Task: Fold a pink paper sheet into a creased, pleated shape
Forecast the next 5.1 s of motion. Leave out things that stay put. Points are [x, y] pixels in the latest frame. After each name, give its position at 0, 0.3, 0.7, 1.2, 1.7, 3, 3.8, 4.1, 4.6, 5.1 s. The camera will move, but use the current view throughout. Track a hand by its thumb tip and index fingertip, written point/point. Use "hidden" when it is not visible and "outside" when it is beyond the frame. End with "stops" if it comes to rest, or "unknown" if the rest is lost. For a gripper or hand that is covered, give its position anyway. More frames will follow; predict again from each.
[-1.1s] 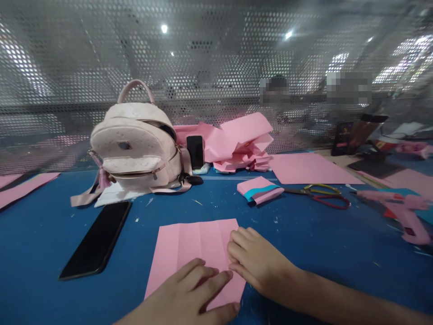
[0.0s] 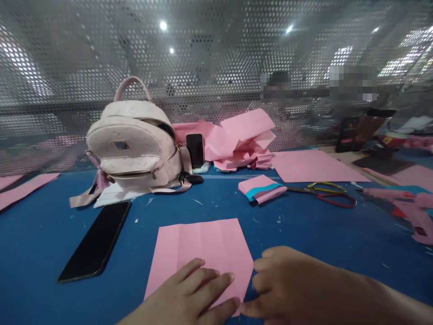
creased pink paper sheet: [198, 264] [199, 263] [199, 263] [201, 274] [207, 265] [249, 300] [244, 279] [243, 274] stops
left hand: [223, 309]/[239, 299] [221, 311]/[238, 300] [224, 310]/[239, 301] outside/[245, 303] outside/[253, 319] [217, 288]/[232, 267] [226, 283]/[227, 261] [224, 278]/[225, 257] [224, 278]/[224, 257] [215, 270]/[221, 256]
right hand: [264, 323]/[255, 316] [266, 288]/[263, 288] [273, 268]/[271, 279] [266, 273]/[271, 281] [264, 252]/[264, 261] [253, 249]/[253, 250] [237, 249]/[226, 250] [237, 250]/[228, 253] stops

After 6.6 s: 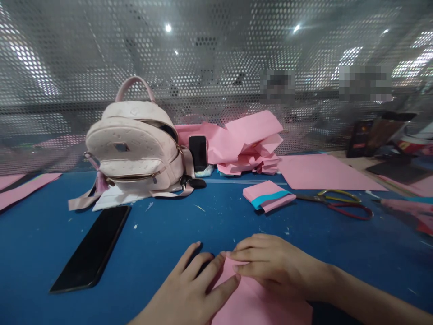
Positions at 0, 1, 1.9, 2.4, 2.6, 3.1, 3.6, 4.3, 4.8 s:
creased pink paper sheet: [250, 300] [250, 300] [251, 300] [252, 301] [252, 301] [251, 300] [245, 305] [247, 306] [249, 314]
left hand: [231, 306]/[241, 277] [226, 296]/[236, 272] [230, 297]/[240, 274] [232, 304]/[239, 274] [223, 292]/[239, 273] [207, 288]/[238, 274] [201, 292]/[238, 275] [198, 301]/[239, 278] [208, 284]/[225, 280]
right hand: [250, 275]/[234, 274] [246, 274]/[231, 273] [246, 272]/[233, 275] [246, 272]/[233, 275] [245, 276]/[234, 276] [242, 272]/[224, 263] [232, 285]/[221, 257] [244, 304]/[247, 254] [246, 267]/[252, 255]

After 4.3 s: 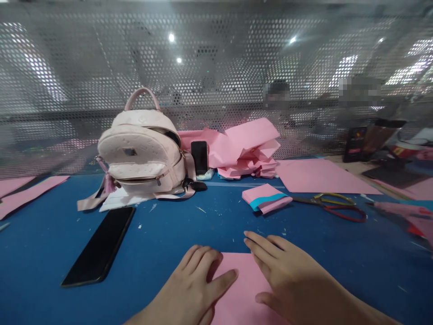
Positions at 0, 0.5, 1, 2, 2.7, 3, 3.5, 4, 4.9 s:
creased pink paper sheet: [245, 298] [246, 305] [236, 301] [222, 261] [230, 283] [230, 286] [230, 297] [245, 299] [244, 293]
left hand: [200, 294]/[238, 272] [209, 277]/[224, 274] [192, 283]/[187, 262] [194, 237]/[198, 225] [189, 256]/[201, 227] [181, 273]/[202, 231] [194, 255]/[188, 255] [198, 281]/[189, 277] [196, 277]/[188, 275]
right hand: [243, 297]/[245, 251] [244, 264]/[250, 252] [249, 240]/[254, 253] [259, 227]/[259, 239] [269, 235]/[278, 252] [271, 240]/[283, 256] [263, 240]/[252, 236] [268, 229]/[257, 227] [270, 224]/[255, 222]

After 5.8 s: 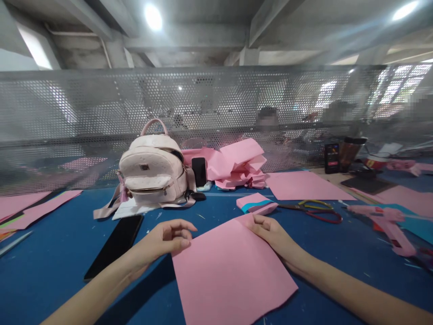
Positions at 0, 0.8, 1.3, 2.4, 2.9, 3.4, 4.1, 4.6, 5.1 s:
creased pink paper sheet: [230, 269] [229, 313] [222, 301] [239, 290] [214, 250] [224, 255] [222, 253] [218, 252] [217, 246]
left hand: [194, 241]/[197, 231] [225, 283]/[210, 293] [211, 263]/[199, 272] [216, 271]/[209, 276] [207, 253]/[208, 268] unknown
right hand: [245, 225]/[239, 224] [225, 287]/[225, 289] [227, 264]/[237, 269] [236, 230]/[241, 235] [237, 307]/[221, 275] [257, 292]/[242, 293] [264, 273]/[257, 277] [244, 277]/[244, 280] [236, 268]/[242, 270]

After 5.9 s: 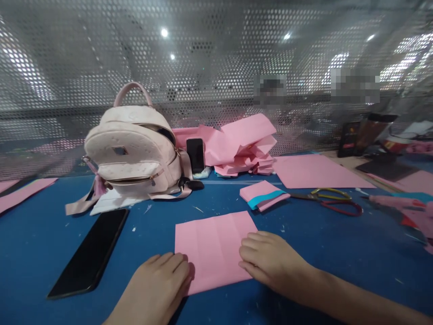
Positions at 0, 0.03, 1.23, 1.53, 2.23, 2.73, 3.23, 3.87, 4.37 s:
left hand: [182, 273]/[187, 280] [182, 273]/[187, 280] [213, 311]/[229, 288] [211, 308]/[228, 287] [186, 297]/[191, 294] [183, 297]/[188, 304] [198, 297]/[189, 299] [190, 283]/[185, 296] [187, 278]/[182, 292]
right hand: [238, 259]/[249, 266] [238, 260]/[249, 266] [239, 265]/[247, 269] [239, 266]/[246, 269] [240, 267]/[247, 269] [242, 267]/[249, 272] [245, 269]/[255, 277] [247, 270]/[262, 279] [248, 269]/[258, 277]

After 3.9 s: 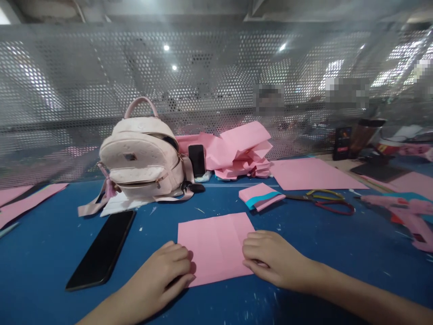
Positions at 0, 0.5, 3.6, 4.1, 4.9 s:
left hand: [194, 271]/[190, 283] [191, 268]/[187, 281] outside/[238, 289] unknown
right hand: [245, 261]/[258, 269] [245, 262]/[255, 268] [245, 259]/[252, 269] [255, 257]/[262, 267] [257, 253]/[265, 264]

